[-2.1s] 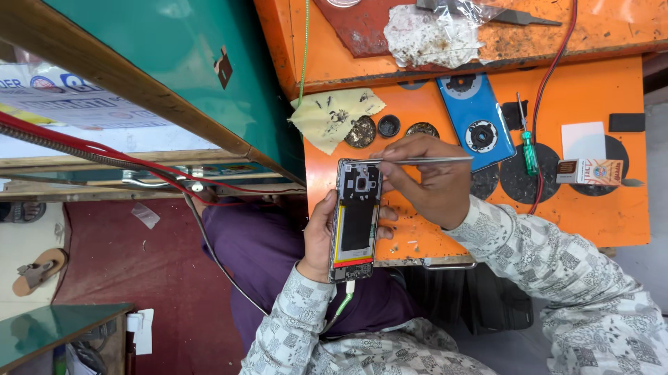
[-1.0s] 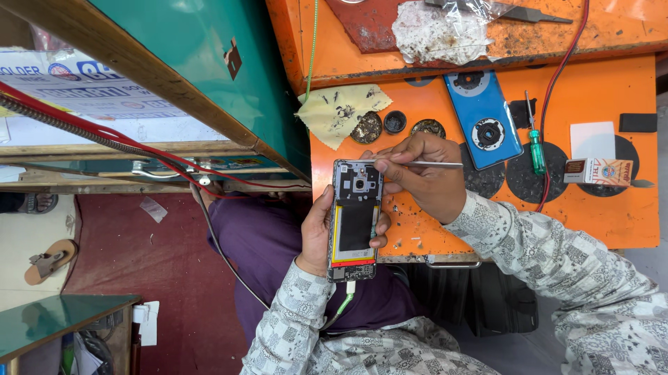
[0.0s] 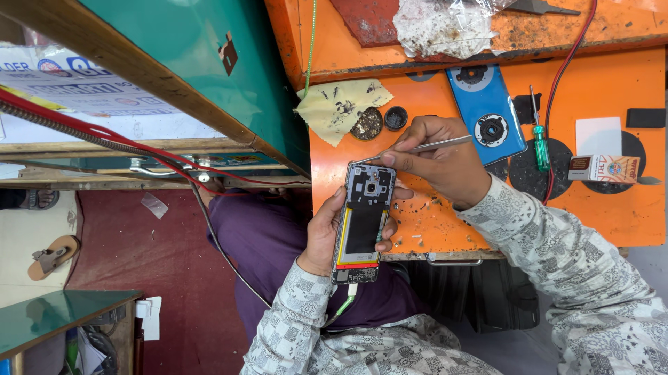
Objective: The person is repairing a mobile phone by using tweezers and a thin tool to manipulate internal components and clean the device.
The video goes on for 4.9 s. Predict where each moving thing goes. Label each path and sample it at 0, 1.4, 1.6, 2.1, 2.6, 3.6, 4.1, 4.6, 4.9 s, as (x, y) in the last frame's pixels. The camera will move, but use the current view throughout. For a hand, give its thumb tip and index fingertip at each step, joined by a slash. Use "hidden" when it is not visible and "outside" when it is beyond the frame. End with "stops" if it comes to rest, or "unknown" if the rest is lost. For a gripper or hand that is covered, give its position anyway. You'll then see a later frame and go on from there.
metal tweezers: (414, 149) (447, 146) (451, 150) (454, 147) (444, 140) (435, 160) (419, 157) stops
left hand: (341, 185)/(391, 175) (365, 192)/(408, 196) (364, 192)/(406, 194) (365, 193)/(406, 196) (368, 196)/(408, 199) (363, 200)/(386, 164) (347, 193)/(371, 160) stops
right hand: (391, 158)/(406, 153) (415, 165)/(436, 156) (418, 167)/(438, 157) (419, 164)/(438, 156) (411, 165)/(428, 157) (431, 171)/(422, 161) (435, 161)/(412, 152) (435, 163)/(400, 151) (433, 165)/(390, 153)

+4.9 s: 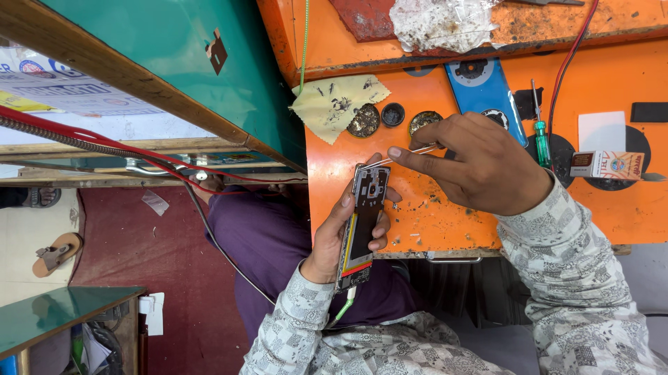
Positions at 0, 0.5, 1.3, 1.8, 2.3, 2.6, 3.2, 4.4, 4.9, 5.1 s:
opened smartphone with exposed battery: (363, 227) (363, 225) (367, 221) (358, 207) stops
metal tweezers: (420, 151) (422, 153) (416, 160) (411, 142) (413, 148) (410, 148) stops
green charging cable with white plug: (345, 308) (346, 308) (360, 298) (342, 291) (335, 290) (336, 292) (337, 291) (339, 290) (335, 292) (334, 293)
left hand: (348, 194)/(372, 158) (348, 195)/(376, 166) (355, 177)/(385, 174) (348, 166)/(368, 133) (342, 165)/(367, 133) (341, 165)/(368, 134) (343, 165)/(368, 133) (343, 167)/(368, 137) (335, 166)/(387, 162) (333, 166)/(389, 164)
right hand: (434, 163)/(389, 151) (424, 165)/(385, 157) (405, 166)/(393, 152) (397, 151)/(394, 142) (390, 155)/(394, 145) (387, 154)/(383, 138) (388, 161)/(390, 140) (390, 153)/(387, 135) (383, 149)/(379, 138) (382, 149)/(379, 139)

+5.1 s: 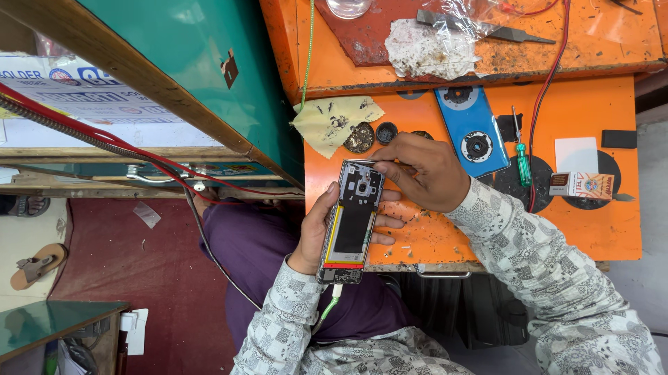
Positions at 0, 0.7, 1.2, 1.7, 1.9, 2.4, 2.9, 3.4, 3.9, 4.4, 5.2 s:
opened smartphone with exposed battery: (351, 222) (352, 225) (354, 229) (352, 235) stops
metal tweezers: (403, 164) (402, 159) (414, 159) (422, 158) (423, 161) (423, 160) (424, 162) stops
green charging cable with white plug: (330, 307) (327, 309) (315, 308) (298, 302) (298, 302) (297, 304) stops
left hand: (332, 183)/(384, 183) (335, 183)/(388, 184) (342, 185)/(396, 194) (350, 185)/(401, 196) (351, 184)/(401, 193) (353, 186)/(406, 206) (353, 189)/(405, 201) (355, 189)/(403, 193) (355, 189)/(403, 189) (352, 190)/(402, 194) (351, 190)/(402, 197)
right hand: (379, 168)/(376, 159) (384, 167)/(379, 156) (391, 169)/(394, 160) (408, 168)/(399, 163) (405, 180)/(403, 162) (417, 170)/(401, 165) (410, 173)/(408, 163) (410, 176)/(410, 167) (409, 178)/(410, 167) (409, 180)/(409, 169) (406, 178)/(404, 170)

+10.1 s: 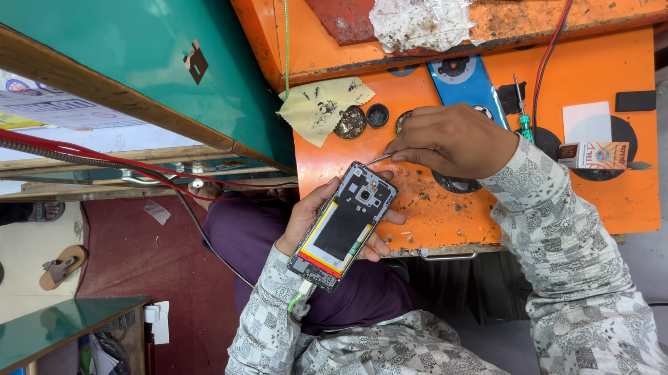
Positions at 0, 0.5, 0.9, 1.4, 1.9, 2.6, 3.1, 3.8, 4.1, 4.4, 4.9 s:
left hand: (332, 174)/(389, 176) (333, 175)/(391, 179) (333, 175)/(390, 181) (333, 176)/(390, 181) (333, 175)/(389, 180) (329, 173)/(383, 171) (327, 174)/(384, 175) (327, 176)/(383, 175) (328, 175)/(380, 167) (328, 176)/(381, 171) (327, 175)/(378, 166)

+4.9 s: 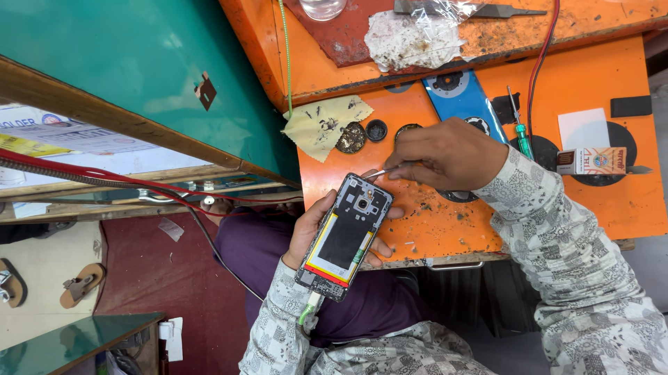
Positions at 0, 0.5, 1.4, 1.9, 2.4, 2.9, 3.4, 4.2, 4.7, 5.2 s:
metal tweezers: (409, 164) (413, 164) (414, 166) (415, 165) (415, 164) (413, 165) (414, 163) (411, 159) (455, 306) hidden
green charging cable with white plug: (306, 314) (306, 313) (307, 313) (307, 314) (307, 313) (307, 314) (308, 313) (309, 312) (314, 316) (320, 315)
left hand: (330, 188)/(380, 178) (331, 191)/(379, 176) (331, 189)/(381, 178) (331, 188)/(381, 179) (331, 188)/(376, 175) (332, 189)/(376, 174) (332, 188)/(377, 172) (331, 188)/(377, 172) (332, 191)/(383, 178) (328, 191)/(388, 193)
right hand: (394, 181)/(391, 169) (396, 181)/(389, 171) (396, 187)/(392, 171) (396, 185)/(393, 170) (397, 187)/(391, 169) (400, 183)/(389, 172) (398, 181)/(392, 171) (402, 177)/(396, 167) outside outside

